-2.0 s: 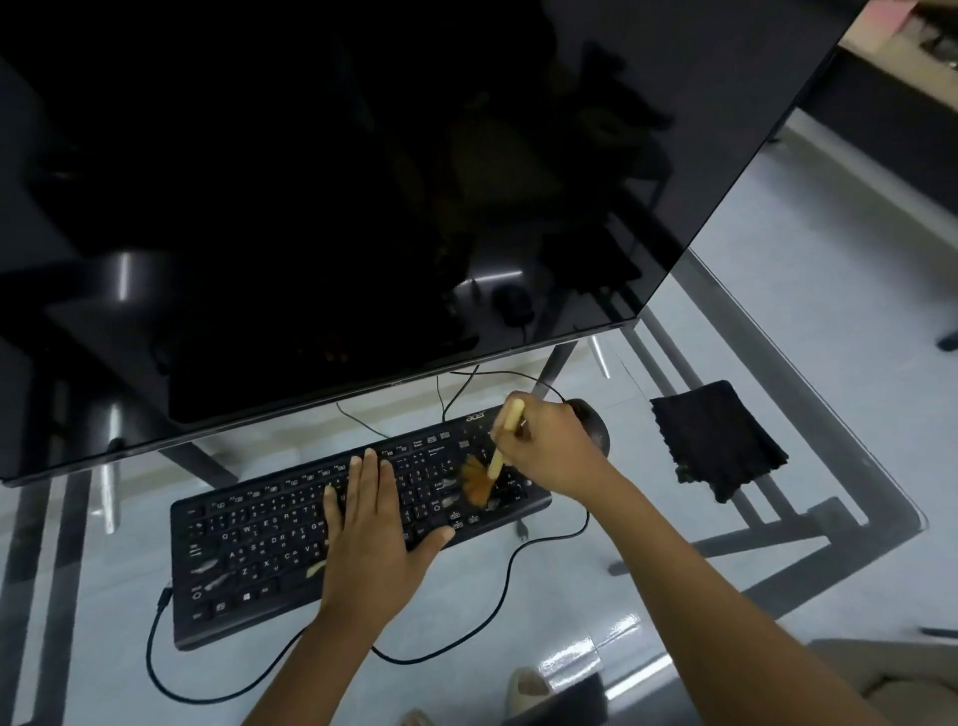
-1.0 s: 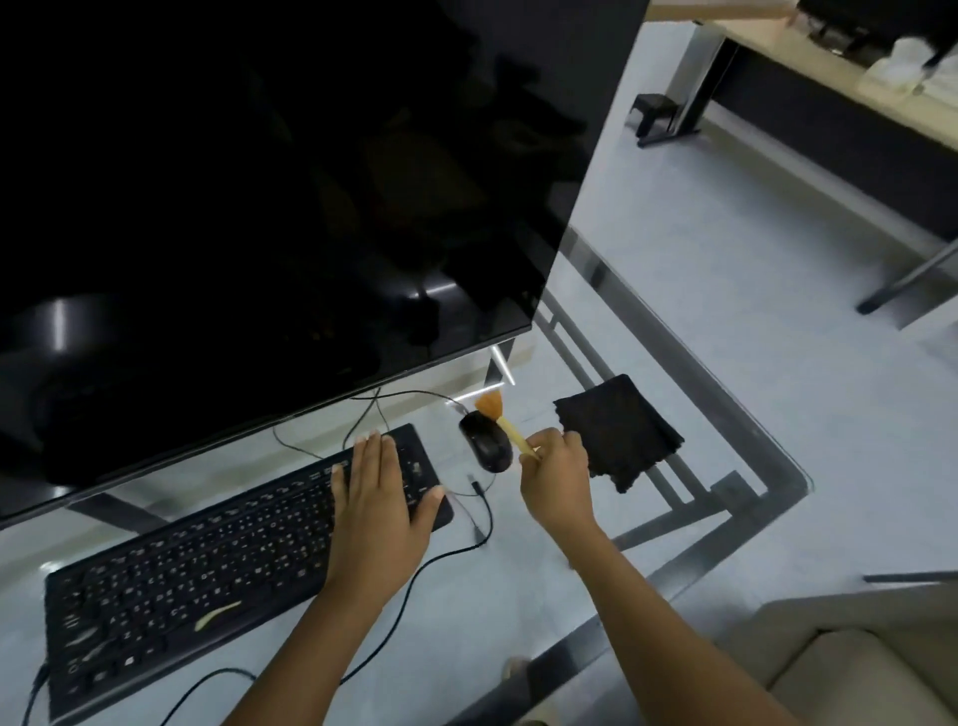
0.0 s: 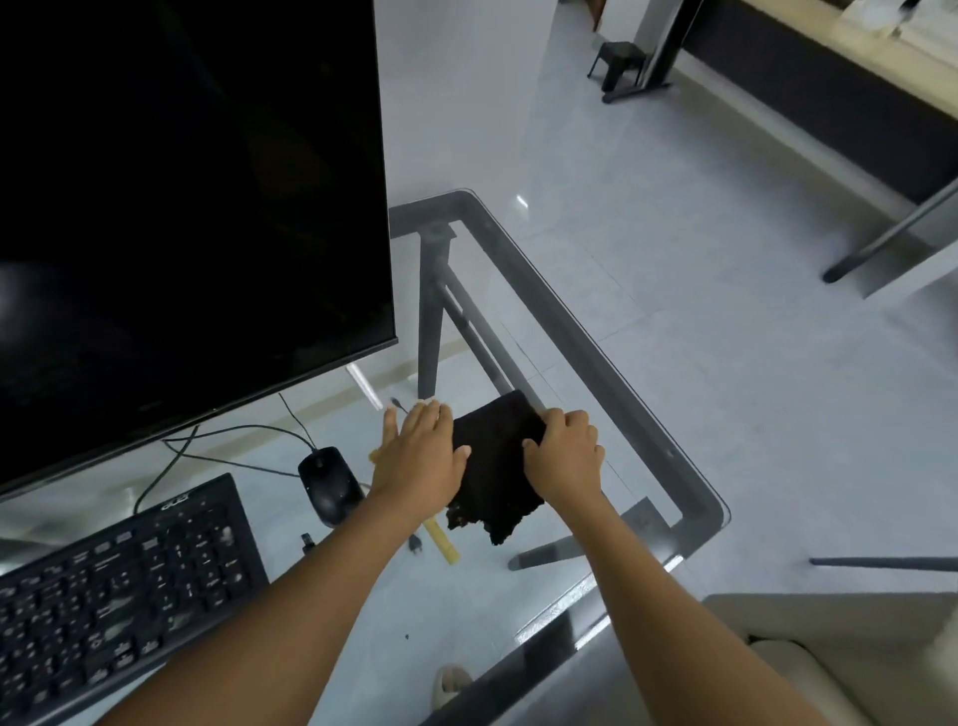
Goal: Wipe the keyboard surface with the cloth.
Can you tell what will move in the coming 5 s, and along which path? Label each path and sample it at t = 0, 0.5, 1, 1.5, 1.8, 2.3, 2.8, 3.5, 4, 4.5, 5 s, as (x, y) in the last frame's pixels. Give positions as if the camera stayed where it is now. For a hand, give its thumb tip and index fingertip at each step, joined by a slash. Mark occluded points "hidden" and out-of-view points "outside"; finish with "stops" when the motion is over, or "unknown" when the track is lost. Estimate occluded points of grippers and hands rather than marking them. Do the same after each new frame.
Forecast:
black cleaning cloth: (495, 463) (492, 457) (134, 570) outside outside (7, 686) outside outside (19, 724) (49, 720) (36, 684)
left hand: (467, 438)/(446, 396) (458, 433)/(448, 424) (19, 572)/(17, 561) outside outside outside outside outside outside outside outside
right hand: (535, 433)/(545, 417) (527, 426)/(530, 418) (177, 503)/(165, 461) outside outside outside outside outside outside outside outside

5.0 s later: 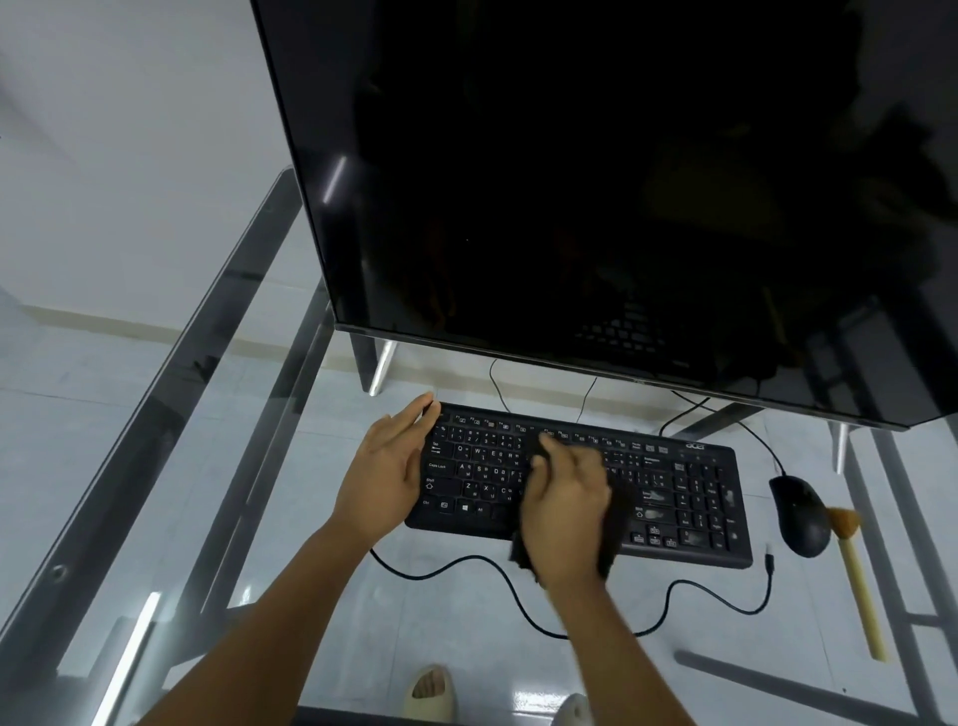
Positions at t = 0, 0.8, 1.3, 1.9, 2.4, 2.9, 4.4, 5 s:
black cleaning cloth: (596, 512) (559, 482) (540, 489) (524, 522) (535, 539) (568, 544) (545, 495) (596, 534)
left hand: (415, 447)/(433, 400) (420, 445)/(417, 386) (417, 448)/(423, 392) (420, 445)/(436, 398) (417, 446)/(434, 400) (419, 448)/(436, 400) (412, 450)/(428, 390) (540, 435)/(541, 401)
right hand: (543, 468)/(549, 443) (534, 437)/(529, 416) (518, 452)/(510, 423) (445, 509)/(430, 480) (460, 522)/(445, 502) (495, 555)/(469, 527) (471, 416)/(472, 438) (536, 509)/(532, 489)

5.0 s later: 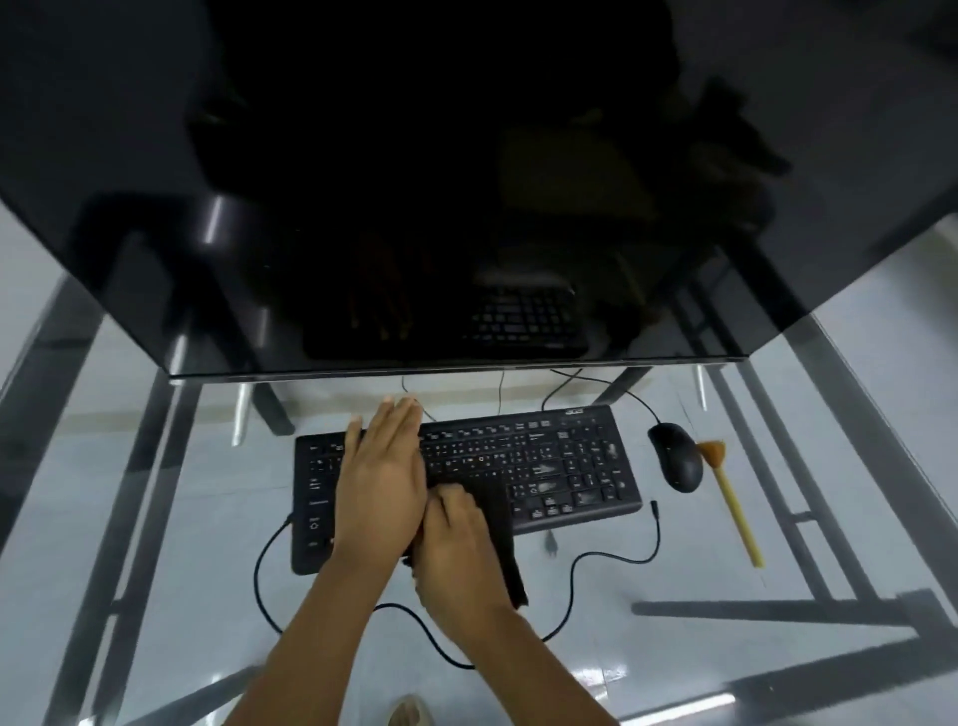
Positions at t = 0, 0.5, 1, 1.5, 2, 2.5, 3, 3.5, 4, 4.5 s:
black cleaning cloth: (489, 528) (608, 547) (622, 547) (616, 562) (614, 534) (615, 500) (599, 488) (623, 471) (609, 468) (632, 510)
left hand: (412, 446)/(413, 410) (498, 455)/(483, 419) (494, 462)/(482, 423) (493, 462)/(481, 423) (501, 466)/(488, 426) (485, 461)/(472, 421) (494, 464)/(482, 425) (494, 462)/(482, 424) (495, 461)/(477, 420) (493, 463)/(474, 422)
right hand: (425, 520)/(420, 500) (534, 504)/(540, 525) (569, 492)/(560, 496) (624, 478)/(621, 464) (624, 455)/(628, 443) (547, 447)/(560, 421) (529, 451)/(519, 427) (587, 438)/(570, 410) (572, 442)/(556, 408) (610, 471)/(613, 450)

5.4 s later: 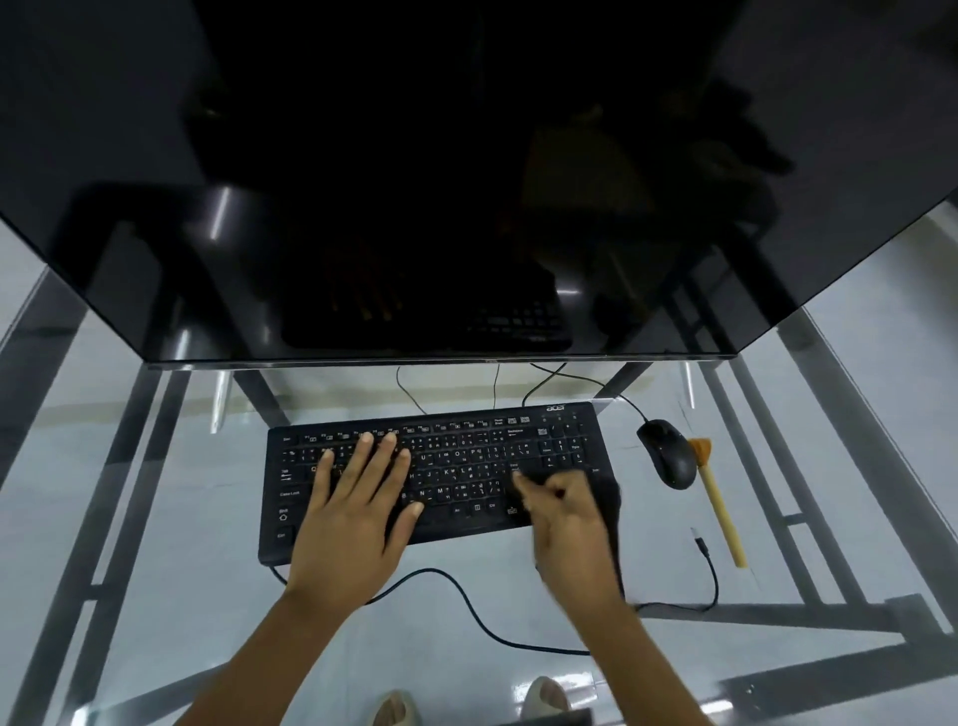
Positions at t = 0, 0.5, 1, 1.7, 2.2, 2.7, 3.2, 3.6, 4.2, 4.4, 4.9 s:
black cleaning cloth: (599, 519) (560, 530) (549, 528) (616, 502) (533, 482) (457, 491) (372, 472) (389, 505) (472, 491) (434, 516) (522, 487)
left hand: (412, 503)/(401, 456) (411, 504)/(400, 456) (412, 503)/(401, 455) (410, 505)/(399, 456) (412, 503)/(401, 457) (303, 497)/(283, 441) (268, 491)/(233, 428) (256, 488)/(246, 432) (261, 482)/(256, 431) (267, 486)/(260, 434) (517, 439)/(524, 430)
right hand: (530, 493)/(524, 477) (483, 539)/(465, 518) (460, 525)/(455, 516) (599, 433)/(593, 415) (440, 452)/(434, 448) (331, 465)/(364, 481) (237, 475)/(280, 482) (277, 531)/(269, 532) (376, 483)/(374, 456) (425, 451)/(438, 408) (565, 460)/(562, 450)

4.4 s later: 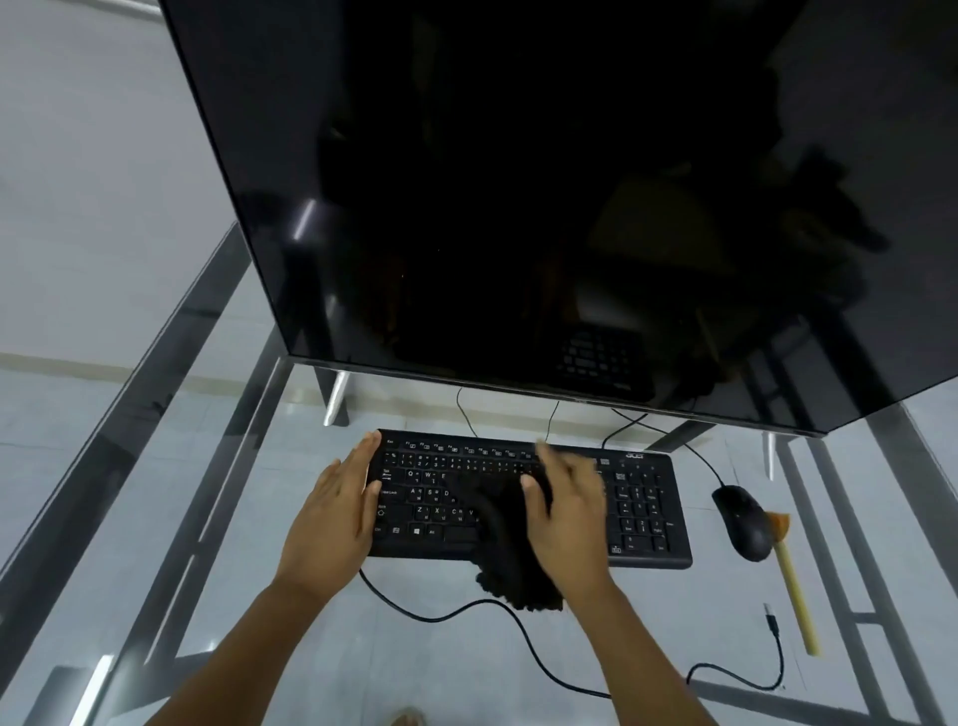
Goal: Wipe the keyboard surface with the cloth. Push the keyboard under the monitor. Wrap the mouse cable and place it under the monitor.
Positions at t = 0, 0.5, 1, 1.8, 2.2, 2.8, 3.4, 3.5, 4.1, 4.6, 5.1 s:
black cleaning cloth: (510, 539) (608, 529) (907, 604) (840, 561) (868, 567) stops
black keyboard: (524, 498) (524, 498) (524, 498) (524, 498) (524, 498) (527, 503) (513, 448) (507, 441) (503, 432) (513, 436) (513, 436)
black wired mouse: (742, 522) (742, 522) (742, 522) (742, 522) (742, 522) (742, 522) (742, 522) (742, 522) (742, 522) (739, 511) (728, 456)
left hand: (375, 482)/(374, 433) (617, 482)/(621, 474) (900, 560)/(885, 541) (839, 543)/(805, 482) (550, 487)/(511, 438) (393, 496)/(367, 506) (377, 436)/(375, 449) (376, 429)/(373, 444) (378, 420)/(356, 421) (552, 482)/(529, 439) (623, 508)/(609, 467)
right hand: (518, 476)/(531, 437) (662, 511)/(660, 500) outside (879, 558)/(902, 528) (680, 497)/(690, 468) (657, 522)/(680, 525) (637, 471)/(643, 475) (632, 463)/(637, 466) (621, 453)/(627, 462) (731, 520)/(758, 488) (718, 469)/(737, 447)

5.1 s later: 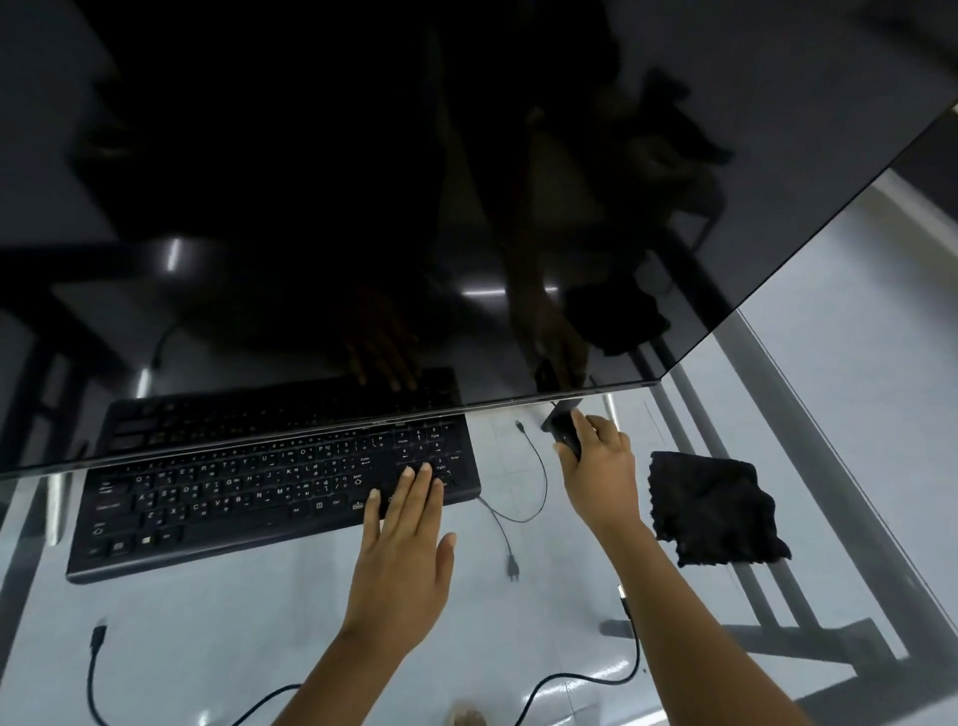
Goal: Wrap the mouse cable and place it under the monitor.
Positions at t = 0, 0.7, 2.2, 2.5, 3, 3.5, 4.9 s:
black wired mouse: (567, 431) (572, 424) hidden hidden (726, 712) stops
black USB cable: (524, 711) (524, 711) (176, 633) hidden hidden hidden hidden
left hand: (446, 534)/(434, 486) (430, 542)/(417, 490) (122, 658)/outside unknown
right hand: (560, 448)/(577, 418) (567, 439)/(588, 412) (317, 457)/(273, 453) (321, 394)/(275, 401) unknown

